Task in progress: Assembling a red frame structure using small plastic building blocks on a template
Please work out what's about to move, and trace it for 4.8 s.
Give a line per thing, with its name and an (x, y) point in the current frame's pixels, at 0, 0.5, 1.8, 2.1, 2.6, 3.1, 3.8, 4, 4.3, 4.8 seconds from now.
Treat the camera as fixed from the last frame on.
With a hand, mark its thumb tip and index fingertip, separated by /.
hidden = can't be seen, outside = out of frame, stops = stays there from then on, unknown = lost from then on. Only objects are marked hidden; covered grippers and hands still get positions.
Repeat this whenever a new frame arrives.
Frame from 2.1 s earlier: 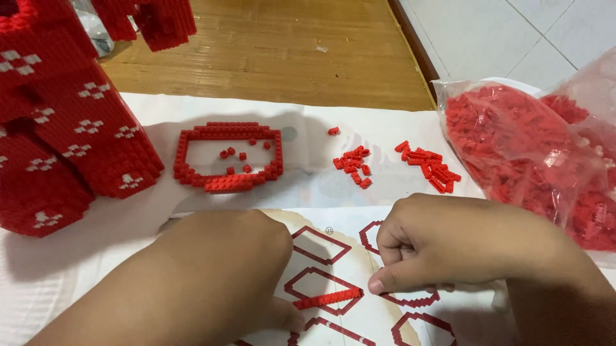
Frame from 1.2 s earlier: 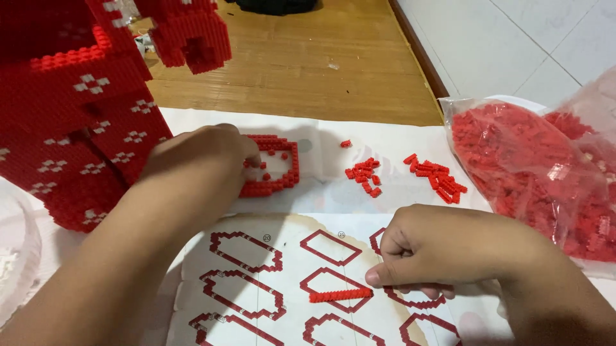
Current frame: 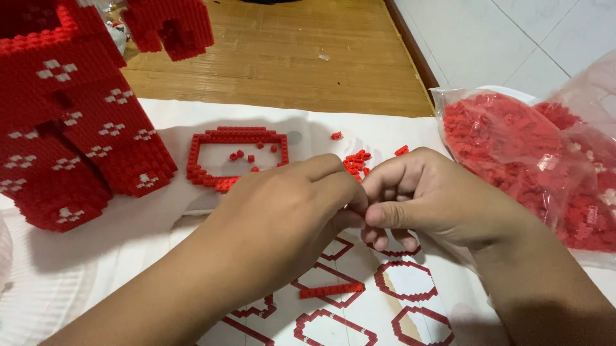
red block strip assembly: (332, 289) (332, 289) (328, 284) (333, 275) (335, 279) stops
tiny red block: hidden hidden (370, 243) (370, 247) (370, 254) (370, 257) (354, 293) stops
left hand: (356, 218)/(349, 214) (362, 246)/(332, 217) (329, 255)/(320, 249) (320, 283)/(334, 283) stops
right hand: (364, 219)/(361, 220) (365, 229)/(361, 233) (381, 246)/(368, 249) (379, 254)/(370, 260) (377, 259)/(362, 255) (373, 265)/(366, 263) (361, 296)/(356, 293) (360, 297)/(356, 293) (361, 297)/(356, 293) (362, 305)/(357, 293)

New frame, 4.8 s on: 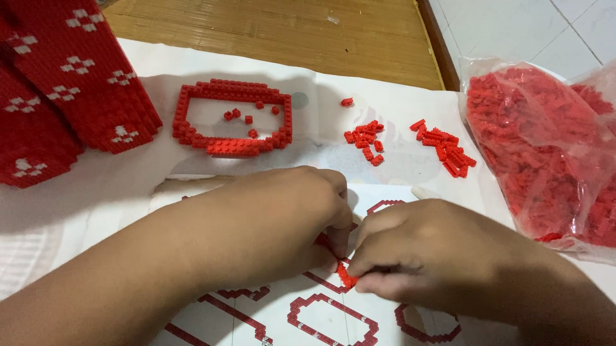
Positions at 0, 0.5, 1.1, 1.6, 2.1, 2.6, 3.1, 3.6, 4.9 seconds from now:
red block strip assembly: (339, 263) (339, 263) (338, 265) (338, 267) (339, 274) (358, 278) (365, 272) (373, 271) (371, 278)
tiny red block: (352, 280) (356, 273) (355, 277) (352, 278) (366, 262) (376, 252) (375, 249) (379, 245) (398, 277)
long red block: (418, 125) (418, 125) (418, 125) (418, 125) (418, 125) (418, 125) (418, 125) (421, 123) (384, 222)
left hand: (320, 267)/(333, 267) (323, 269)/(320, 267) (321, 268)/(322, 266) (322, 269)/(320, 264) (325, 299)/(291, 278) (289, 284)/(236, 244) (340, 299)/(306, 277) (358, 307)/(315, 280) (342, 278)/(333, 267)
right hand: (363, 292)/(358, 278) (363, 270)/(376, 273) (375, 271)/(374, 274) (368, 274)/(372, 277) (366, 288)/(371, 265) (391, 266)/(391, 262) (427, 140)/(417, 137) (436, 147)/(426, 134) (383, 230)/(375, 227)

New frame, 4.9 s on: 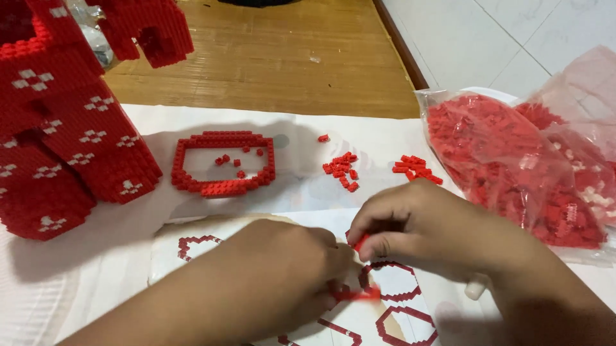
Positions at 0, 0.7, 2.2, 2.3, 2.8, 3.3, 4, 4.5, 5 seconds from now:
red block strip assembly: (352, 295) (316, 300) (303, 292) (303, 289) (297, 275) (309, 268) stops
tiny red block: (375, 291) (335, 316) hidden (320, 302) hidden hidden hidden hidden hidden
long red block: (361, 242) (373, 274) (366, 242) (364, 245) (352, 272) (341, 288) (336, 292) stops
left hand: (326, 297)/(319, 288) (299, 281)/(305, 274) (293, 308)/(300, 301) (292, 306)/(294, 293) (310, 302)/(259, 287) (324, 292)/(278, 278) (326, 294)/(278, 279) (325, 295)/(278, 279) (321, 291)/(273, 282)
right hand: (361, 250)/(355, 248) (357, 241)/(364, 246) (368, 247)/(361, 247) (369, 250)/(360, 247) (358, 275)/(349, 275) (346, 290)/(341, 292) (343, 290)/(341, 292) (342, 292)/(339, 292) (354, 287)/(359, 301)

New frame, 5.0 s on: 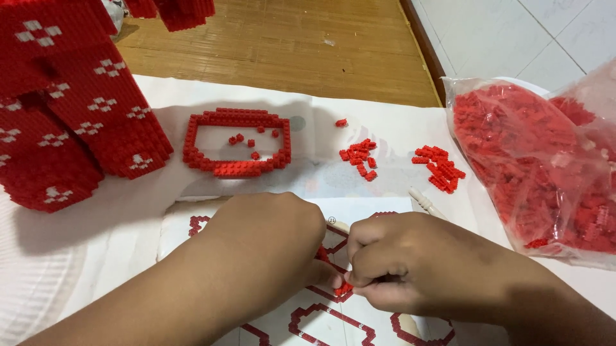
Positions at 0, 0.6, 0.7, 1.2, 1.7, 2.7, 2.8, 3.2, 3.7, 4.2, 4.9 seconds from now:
red block strip assembly: (323, 257) (324, 257) (323, 257) (337, 292) (322, 289) (320, 291) (320, 291) (320, 291) (320, 291) (320, 291) (337, 283)
long red block: (420, 160) (420, 160) (420, 160) (420, 160) (420, 160) (420, 160) (420, 160) (420, 160) (419, 161) (421, 153) (368, 256)
left hand: (335, 283)/(286, 270) (336, 286)/(288, 269) (335, 283)/(288, 270) (339, 291)/(287, 270) (296, 286)/(295, 269) (295, 308)/(255, 282) (294, 324)/(255, 294) (291, 331)/(252, 296) (290, 330)/(248, 296) (296, 329)/(257, 296) (341, 289)/(319, 271)
right hand: (370, 281)/(374, 296) (360, 286)/(356, 292) (361, 284)/(356, 293) (381, 290)/(370, 277) (387, 268)/(410, 272) (397, 228)/(367, 207) (408, 177)/(396, 165) (443, 156)/(435, 146) (423, 164)/(418, 163) (426, 158)/(426, 161) (376, 260)/(366, 262)

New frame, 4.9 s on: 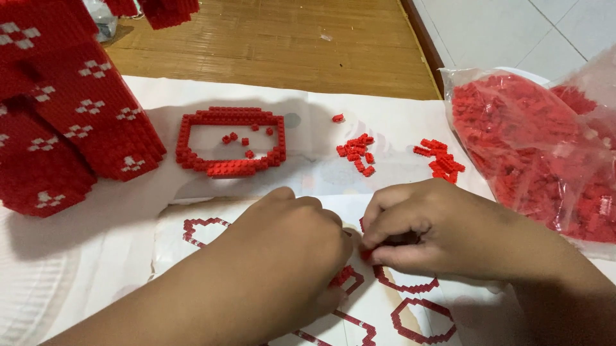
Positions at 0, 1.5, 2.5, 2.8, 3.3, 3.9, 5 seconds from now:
red block strip assembly: (336, 282) (339, 279) (341, 278) (340, 278) (321, 292) (367, 316) (403, 247)
long red block: (367, 254) (353, 271) (353, 271) (348, 271) (357, 263) (356, 262) (360, 241)
left hand: (340, 288)/(318, 270) (340, 301)/(314, 295) (339, 298)/(312, 294) (335, 297)/(313, 293) (272, 276)/(283, 269) (287, 332)/(281, 335) (215, 143)/(215, 167)
right hand: (375, 257)/(365, 259) (362, 270)/(356, 272) (364, 272)/(352, 276) (360, 270)/(356, 277) (369, 252)/(385, 253) (370, 274)/(418, 262) (368, 250)/(366, 246)

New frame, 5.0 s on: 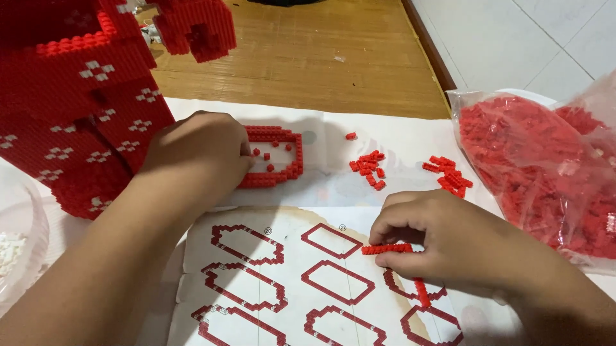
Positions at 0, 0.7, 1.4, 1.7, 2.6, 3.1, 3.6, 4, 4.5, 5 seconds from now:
red block strip assembly: (412, 258) (423, 257) (422, 258) (422, 258) (426, 292) (425, 294) (425, 294) (425, 295) (392, 312) (392, 310)
long red block: (372, 250) (381, 255) (382, 257) (381, 257) (381, 258) (380, 258) (380, 258) (380, 258) (374, 263) (379, 271)
tiny red block: hidden hidden (363, 255) (363, 257) (373, 253) (375, 252) (375, 253) (375, 253) (362, 240) (374, 244)
left hand: (242, 157)/(241, 179) (357, 284)/(355, 295) (355, 259)/(357, 262) (352, 251)/(356, 266) (363, 253)/(369, 259) (364, 252)/(368, 261) (360, 251)/(367, 263) (358, 253)/(366, 258) (346, 239)/(354, 245) (384, 328)/(360, 281)
right hand: (379, 260)/(377, 255) (389, 262)/(392, 259) (388, 264)/(389, 260) (388, 263)/(387, 258) (387, 266)/(394, 268) (389, 265)/(399, 268) (388, 264)/(399, 268) (389, 264)/(396, 268) (379, 269)/(380, 254) (377, 247)/(356, 249)

